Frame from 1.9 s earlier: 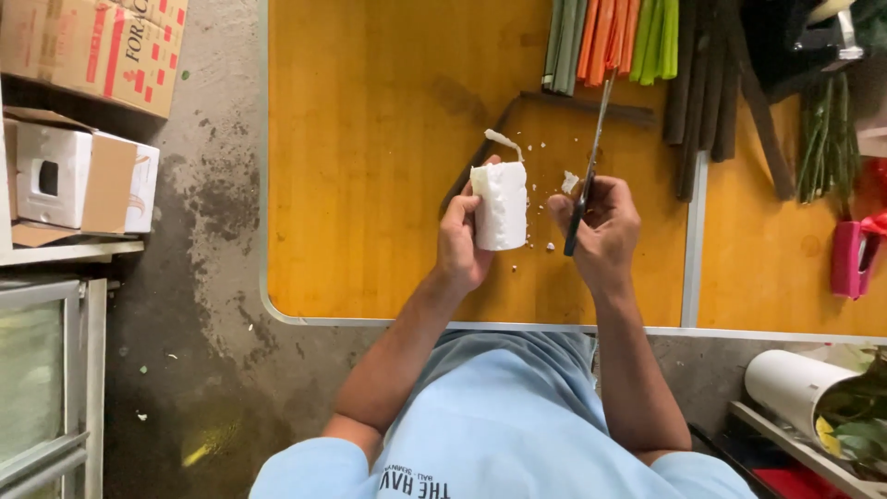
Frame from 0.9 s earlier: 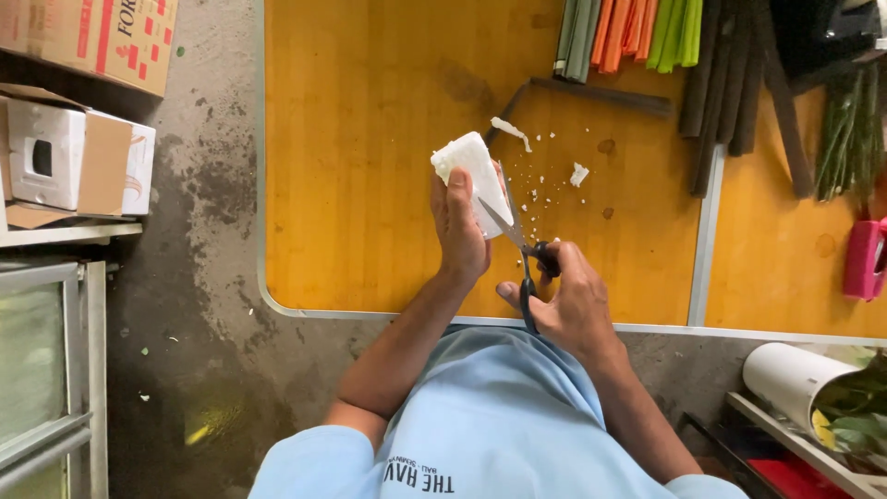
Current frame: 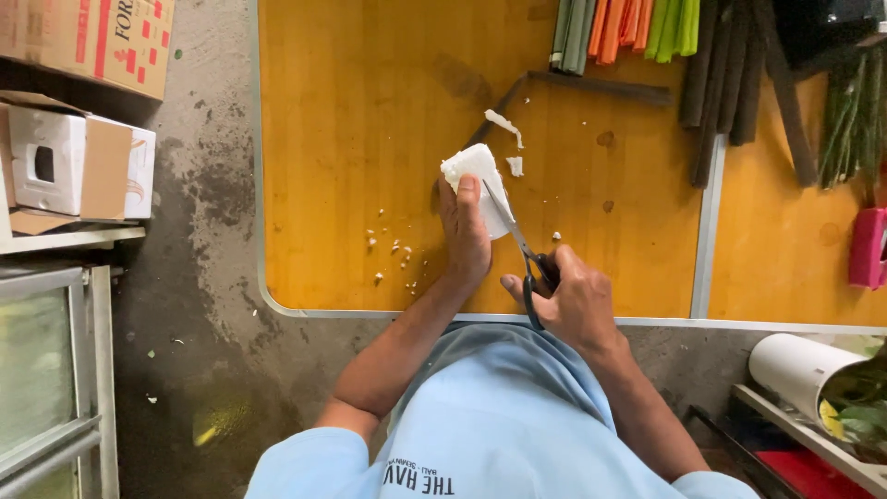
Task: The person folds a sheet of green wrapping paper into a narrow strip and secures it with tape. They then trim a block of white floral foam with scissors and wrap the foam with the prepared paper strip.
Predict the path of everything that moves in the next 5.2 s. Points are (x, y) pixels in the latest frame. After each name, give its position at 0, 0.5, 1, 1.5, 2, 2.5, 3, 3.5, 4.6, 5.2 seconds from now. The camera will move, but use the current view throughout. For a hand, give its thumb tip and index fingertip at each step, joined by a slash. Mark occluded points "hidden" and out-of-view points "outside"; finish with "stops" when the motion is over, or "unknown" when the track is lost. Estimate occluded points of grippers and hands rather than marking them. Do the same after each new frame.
white foam block: (481, 186) (484, 189) (489, 201) (497, 210) (509, 215) (507, 215) (497, 215) (480, 185) stops
black-handled scissors: (523, 244) (525, 242) (526, 244) (528, 240) (533, 239) (532, 238) (539, 224) (547, 229) (572, 237) (521, 243)
left hand: (471, 179)/(471, 162) (473, 180)/(473, 164) (475, 195)/(479, 178) (488, 208)/(485, 190) (506, 213)/(506, 205) (505, 210)/(502, 205) (480, 191)/(488, 174) (446, 159)/(486, 149) (431, 171)/(478, 168) (445, 179)/(467, 168)
right hand: (508, 282)/(547, 277) (513, 279)/(547, 279) (508, 280)/(545, 280) (509, 280)/(547, 274) (512, 273)/(551, 272) (510, 268)/(544, 272) (523, 254)/(537, 259) (578, 233)/(513, 265) (545, 269)/(547, 253) (500, 290)/(532, 260)

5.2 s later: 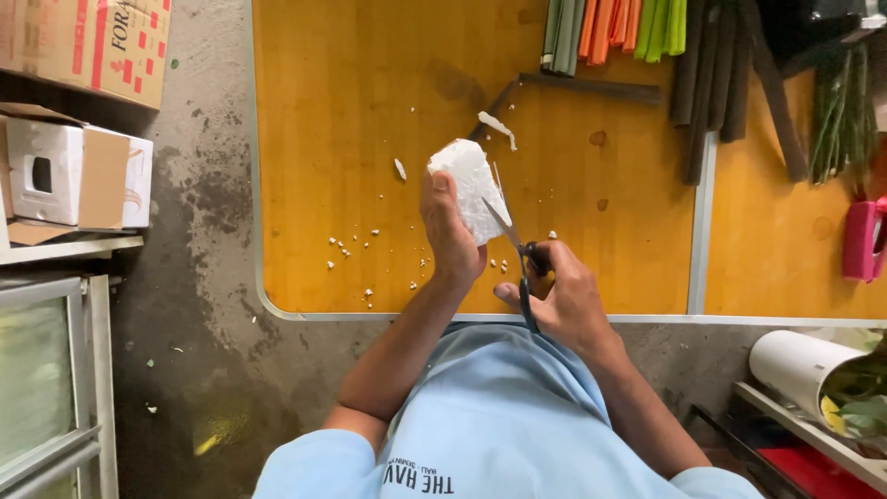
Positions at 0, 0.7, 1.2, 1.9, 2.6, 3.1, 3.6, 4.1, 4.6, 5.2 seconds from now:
white foam block: (471, 190) (467, 199) (483, 214) (476, 214) (488, 222) (493, 220) (490, 206) (481, 194) (464, 188) (466, 202)
black-handled scissors: (517, 243) (513, 248) (519, 242) (513, 243) (516, 240) (520, 235) (555, 231) (551, 234) (516, 244) (514, 248)
left hand: (440, 180)/(462, 169) (435, 184)/(459, 183) (467, 212)/(464, 197) (469, 208)/(462, 187) (493, 235)/(467, 207) (477, 209)/(483, 201) (459, 177)/(494, 174) (441, 163)/(481, 156) (414, 174)/(459, 148) (428, 191)/(457, 183)
right hand: (498, 289)/(528, 259) (496, 290)/(533, 278) (500, 280)/(542, 271) (501, 281)/(535, 270) (496, 277)/(538, 266) (502, 266)/(536, 266) (571, 243)/(534, 261) (537, 255)/(526, 259) (499, 287)/(535, 260) (496, 289)/(539, 272)

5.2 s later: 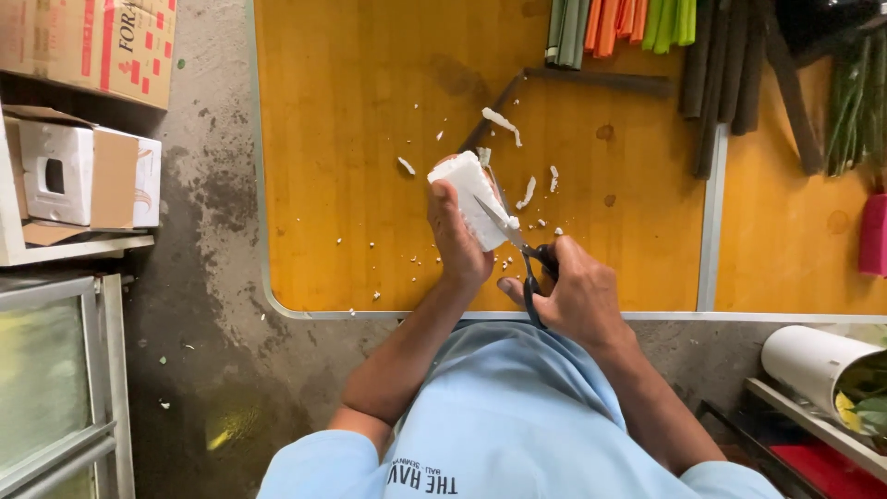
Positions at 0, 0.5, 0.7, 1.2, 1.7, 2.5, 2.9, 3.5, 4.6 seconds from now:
white foam block: (471, 198) (485, 212) (491, 222) (493, 219) (502, 210) (492, 197) (494, 194) (494, 182) (482, 192)
black-handled scissors: (520, 244) (525, 246) (527, 241) (528, 237) (531, 226) (574, 228) (591, 221) (561, 227) (597, 234)
left hand: (432, 187)/(462, 178) (466, 196)/(482, 190) (459, 206)/(480, 194) (464, 203)/(482, 193) (481, 180)/(500, 186) (465, 157)/(507, 160) (449, 153)/(514, 154) (459, 147)/(511, 147) (441, 162)/(498, 153)
right hand: (502, 285)/(546, 268) (508, 284)/(549, 272) (507, 275)/(550, 264) (508, 274)/(550, 267) (513, 252)/(540, 264) (604, 237)/(531, 259) (584, 239)/(550, 246) (535, 258)/(575, 236) (575, 268)/(570, 250)

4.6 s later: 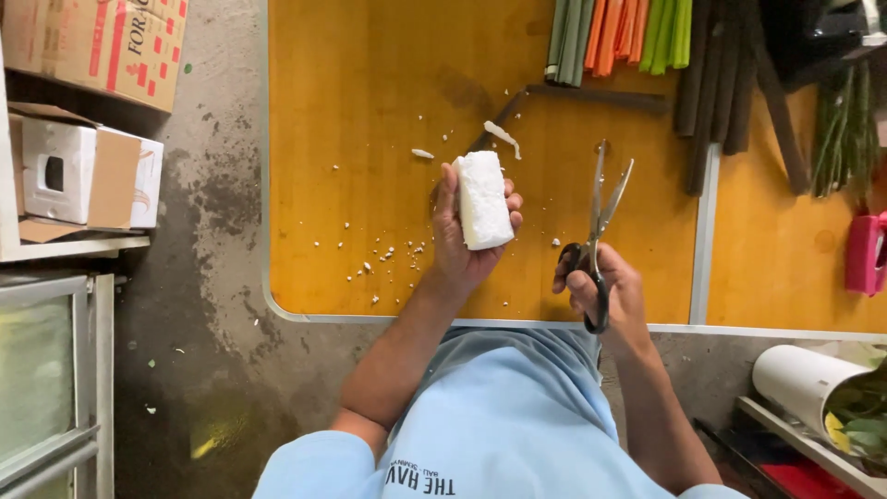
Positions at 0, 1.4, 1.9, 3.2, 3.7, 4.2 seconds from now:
white foam block: (482, 200) (495, 205) (554, 221) (424, 58) (367, 89) (367, 89)
black-handled scissors: (593, 243) (578, 232) (764, 225) (792, 167) (791, 218) (791, 218)
bent dark brown paper strip: (532, 89) (532, 89) (532, 89) (532, 89) (526, 82) (653, 15)
left hand: (443, 170)/(499, 163) (528, 220)/(522, 169) (500, 203)/(512, 200) (462, 68)/(404, 21) (379, 141)/(355, 107) (439, 185)/(387, 136)
right hand: (570, 276)/(566, 259) (550, 263)/(557, 245) (714, 237)/(749, 245) (762, 182)/(774, 181) (544, 81)/(521, 76) (660, 20)/outside

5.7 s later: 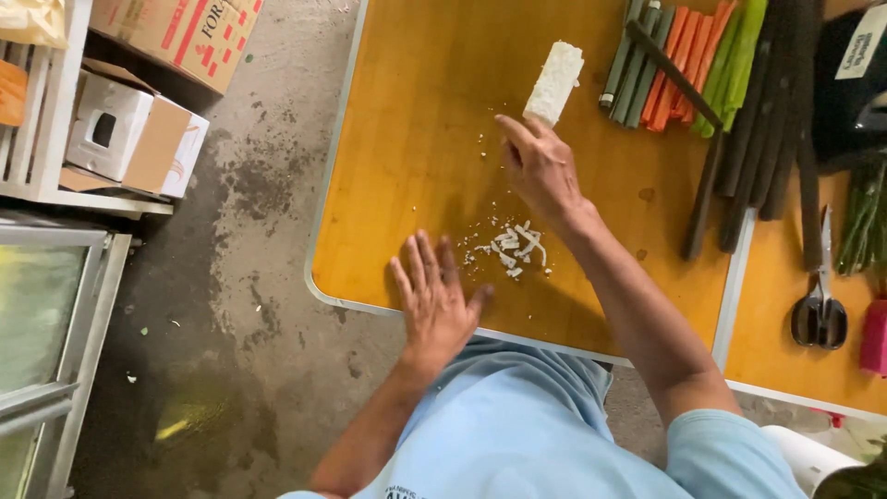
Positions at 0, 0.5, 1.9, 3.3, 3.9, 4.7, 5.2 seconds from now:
pile of white foam scraps: (514, 247) (514, 247) (514, 247) (655, 393) hidden hidden hidden
left hand: (495, 286)/(445, 236) (510, 169)/(469, 113) (462, 220)/(421, 178) (425, 229)/(446, 198) (527, 251)/(477, 201) (401, 188)/(342, 158) (486, 266)/(509, 228)
right hand: (506, 142)/(495, 121) (590, 240)/(607, 201) (540, 298)/(576, 233) (658, 393)/(656, 386) (750, 309)/(760, 313) (839, 446)/(837, 435) (540, 224)/(563, 186)

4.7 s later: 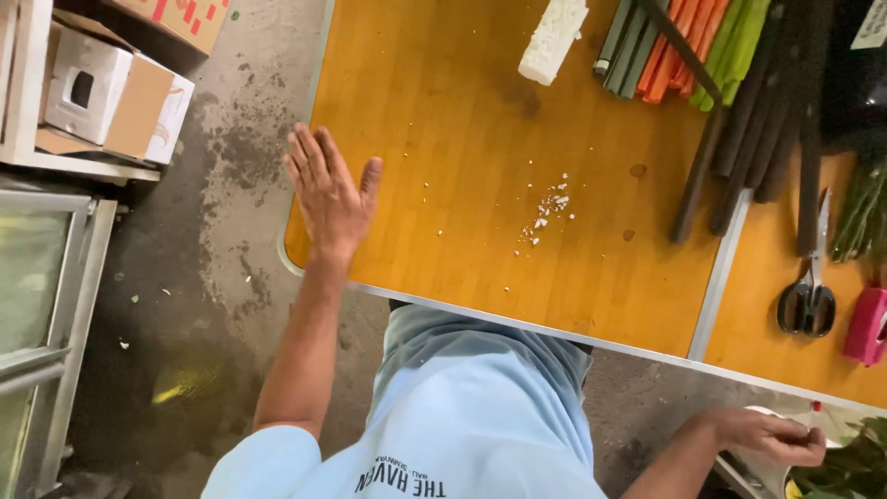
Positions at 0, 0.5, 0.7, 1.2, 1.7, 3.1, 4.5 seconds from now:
left hand: (378, 162)/(317, 126) (459, 246)/(488, 207) (452, 321)/(484, 348) (444, 299)/(470, 305) (434, 294)/(467, 300) (772, 470)/(825, 421) (659, 327)/(637, 287)
right hand: (813, 437)/(812, 426) (525, 204)/(551, 164) (475, 244)/(457, 216) (432, 354)/(415, 338) (438, 271)/(431, 223) (747, 385)/(735, 360) (665, 441)/(670, 434)

